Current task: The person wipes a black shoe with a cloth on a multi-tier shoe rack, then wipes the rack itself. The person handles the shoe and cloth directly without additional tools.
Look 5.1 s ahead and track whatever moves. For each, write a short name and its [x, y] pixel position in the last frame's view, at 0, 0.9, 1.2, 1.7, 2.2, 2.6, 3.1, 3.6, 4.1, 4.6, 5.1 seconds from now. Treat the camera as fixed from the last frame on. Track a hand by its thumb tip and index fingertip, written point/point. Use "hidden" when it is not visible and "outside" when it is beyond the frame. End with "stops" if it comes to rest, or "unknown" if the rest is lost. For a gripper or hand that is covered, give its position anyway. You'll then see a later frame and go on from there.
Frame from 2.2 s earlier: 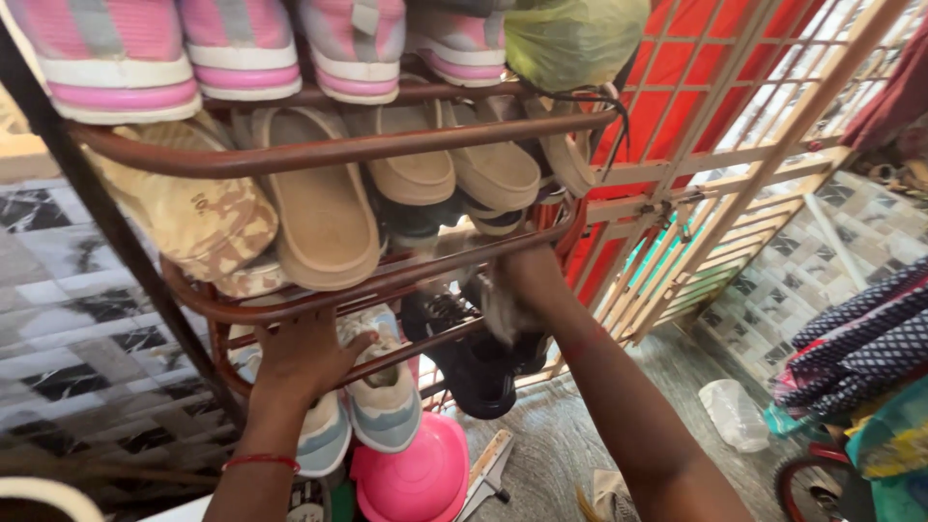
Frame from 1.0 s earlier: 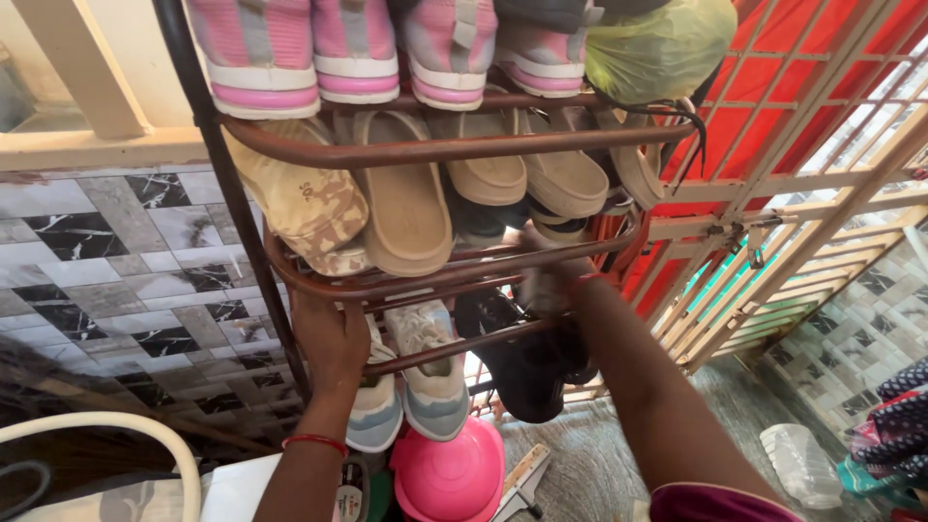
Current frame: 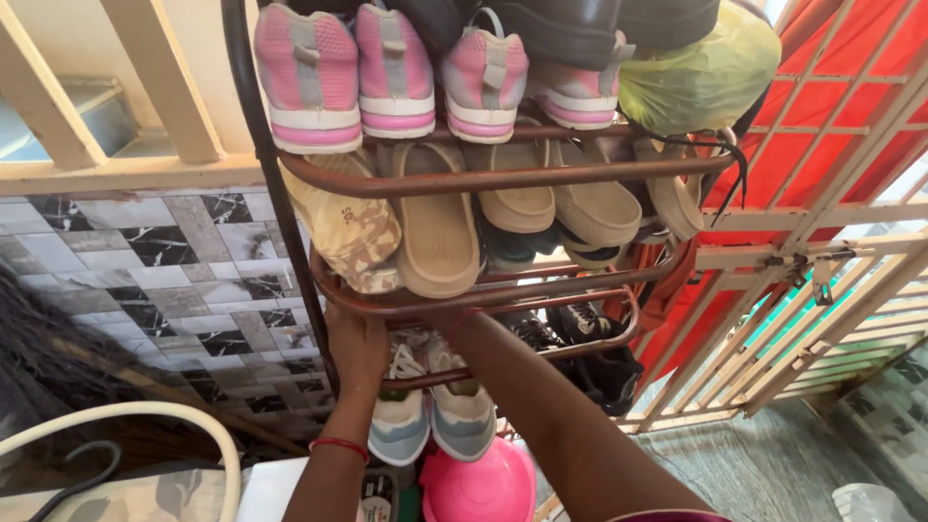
crumpled beige-grey cloth: [546, 290] [538, 320] [474, 320] [544, 307] [607, 294] [563, 304] [497, 353] [482, 334] hidden hidden hidden
left hand: [370, 289]/[349, 270] [370, 292]/[364, 283] [367, 286]/[364, 280] [398, 293]/[376, 286] [422, 300]/[403, 291] [438, 311]/[416, 304] [459, 356]/[453, 303] [489, 326]/[475, 296] [392, 289]/[387, 274] [480, 254]/[467, 240] [581, 251]/[565, 238]
right hand: [545, 275]/[548, 265] [570, 314]/[565, 301] [481, 324]/[470, 307] [389, 328]/[383, 319] [602, 271]/[600, 255] [567, 296]/[569, 287] [543, 349]/[515, 317] [506, 330]/[498, 310] [529, 311]/[525, 295] [544, 290]/[546, 286] [571, 284]/[577, 282]

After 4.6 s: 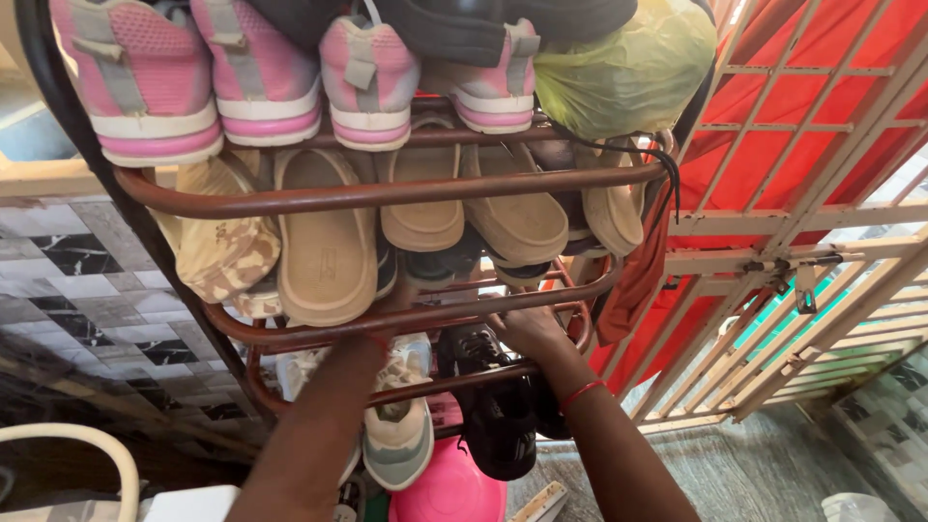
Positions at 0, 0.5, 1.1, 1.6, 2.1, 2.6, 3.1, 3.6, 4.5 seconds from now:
crumpled beige-grey cloth: hidden hidden hidden hidden hidden hidden [227, 478] [165, 336] [253, 474]
left hand: [411, 271]/[399, 255] [518, 271]/[505, 255] [191, 271]/[240, 237] [185, 267]/[224, 241] [240, 227]/[255, 217] [284, 318]/[263, 300] [210, 471]/[221, 454] [194, 358]/[140, 318] [273, 475]/[260, 441]
right hand: [485, 311]/[491, 305] [517, 304]/[524, 301] [528, 301]/[530, 303] [524, 302]/[527, 297] [528, 302]/[531, 301] [525, 297]/[531, 304] [521, 298]/[523, 302] [520, 296]/[522, 299] [519, 290]/[525, 293]

